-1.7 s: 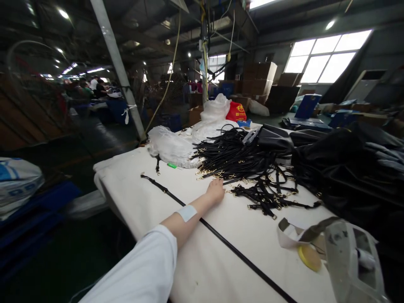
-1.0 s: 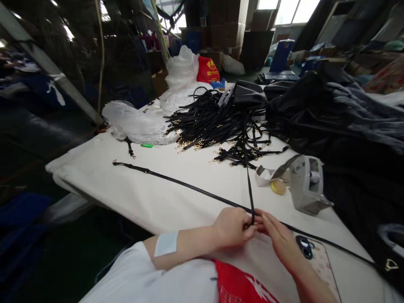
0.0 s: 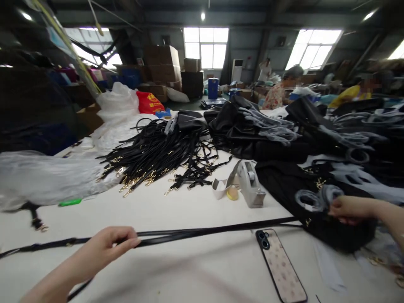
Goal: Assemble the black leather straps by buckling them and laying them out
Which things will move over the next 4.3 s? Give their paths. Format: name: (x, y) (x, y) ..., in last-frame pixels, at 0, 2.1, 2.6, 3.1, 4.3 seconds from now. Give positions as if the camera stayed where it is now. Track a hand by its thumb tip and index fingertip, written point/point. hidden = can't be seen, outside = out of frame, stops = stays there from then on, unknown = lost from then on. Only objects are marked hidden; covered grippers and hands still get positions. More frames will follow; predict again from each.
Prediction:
long black leather strap: (234, 228) (231, 210) (222, 226) (219, 236) (235, 225)
short black buckle strap: hidden (194, 208) (168, 236) (171, 215) (216, 230)
left hand: (143, 240)/(132, 252) (193, 220)/(199, 209) (173, 209)/(186, 205) (168, 204)/(182, 214) (214, 232)/(216, 233)

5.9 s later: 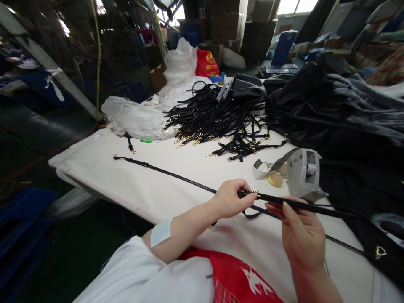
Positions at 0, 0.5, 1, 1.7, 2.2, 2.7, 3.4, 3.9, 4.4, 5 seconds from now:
long black leather strap: (281, 202) (281, 205) (289, 203) (275, 211) (282, 208) (282, 209) (282, 215) (286, 214) (287, 203) (277, 213)
short black buckle strap: (243, 194) (245, 195) (254, 200) (261, 208) (256, 203) (257, 206) (266, 207) (254, 213) (250, 201) (250, 199)
left hand: (257, 197)/(251, 198) (257, 199)/(251, 200) (271, 210)/(264, 200) (278, 221)/(273, 212) (277, 216)/(268, 206) (279, 218)/(271, 207) (271, 203)/(259, 208) (271, 199)/(255, 211) (257, 213)/(260, 184) (267, 214)/(268, 210)
right hand: (285, 203)/(284, 199) (281, 208)/(280, 201) (308, 206)/(313, 201) (276, 208)/(272, 217) (284, 208)/(284, 215) (281, 208)/(277, 211) (270, 212)/(267, 205) (273, 213)/(274, 206) (281, 208)/(280, 199) (267, 212)/(256, 196)

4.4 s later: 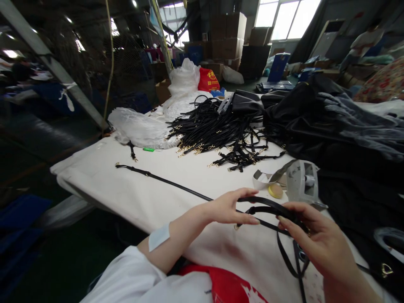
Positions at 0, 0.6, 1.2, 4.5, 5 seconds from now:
long black leather strap: (287, 215) (278, 225) (278, 245) (225, 190) (225, 190)
short black buckle strap: (250, 212) (250, 210) (242, 201) (120, 160) (120, 160)
left hand: (258, 224)/(260, 195) (268, 225)/(269, 221) (257, 214)/(252, 208) (177, 159)/(173, 151) (193, 154)/(189, 150)
right hand: (281, 219)/(279, 210) (267, 223)/(256, 207) (269, 218)/(265, 225) (268, 214)/(267, 208) unknown

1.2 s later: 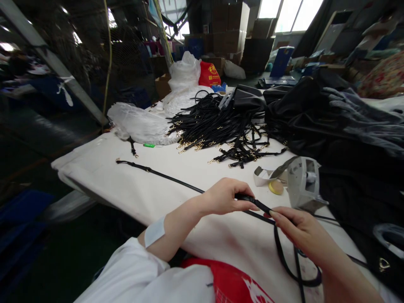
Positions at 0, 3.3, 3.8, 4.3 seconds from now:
long black leather strap: (278, 240) (226, 186) stops
short black buckle strap: (243, 197) (121, 156) stops
left hand: (258, 210)/(254, 203) (178, 154)/(174, 146) (194, 150)/(190, 146) (215, 181)/(213, 186)
right hand: (270, 214)/(265, 220) (268, 209)/(267, 204) unknown

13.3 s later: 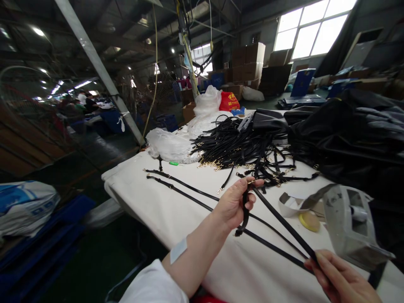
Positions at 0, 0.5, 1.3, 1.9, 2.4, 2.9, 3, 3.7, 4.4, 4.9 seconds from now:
long black leather strap: hidden (305, 244) (328, 254) (336, 267) (336, 265) (336, 265) (338, 266) (345, 273) (333, 272) (326, 268)
short black buckle strap: (245, 215) (251, 226) (287, 248) (285, 244) (284, 243) (288, 246) (290, 245) (299, 252) (292, 252) (289, 244)
left hand: (248, 180)/(252, 181) (262, 189)/(266, 191) (312, 265)/(314, 265) (295, 247)/(301, 243) (297, 250)/(301, 241) (297, 250)/(301, 240) (298, 250)/(302, 239) (308, 255)/(311, 240) (319, 275)/(315, 261) (318, 267)/(311, 254)

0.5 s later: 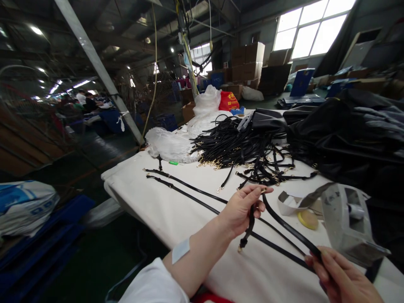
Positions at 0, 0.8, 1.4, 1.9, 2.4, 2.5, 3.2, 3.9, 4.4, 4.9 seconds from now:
long black leather strap: (303, 241) (326, 250) (334, 263) (333, 261) (334, 262) (335, 262) (342, 269) (330, 267) (324, 264) (322, 262)
short black buckle strap: (251, 223) (286, 245) (284, 242) (283, 240) (286, 243) (288, 243) (297, 249) (290, 249) (288, 241) (290, 244)
left hand: (261, 188)/(265, 189) (310, 261)/(312, 261) (293, 245)/(300, 240) (295, 247)/(299, 239) (296, 247)/(300, 238) (297, 247)/(301, 237) (306, 252)/(309, 237) (317, 271)/(313, 258) (316, 263)/(309, 250) (321, 265)/(314, 255)

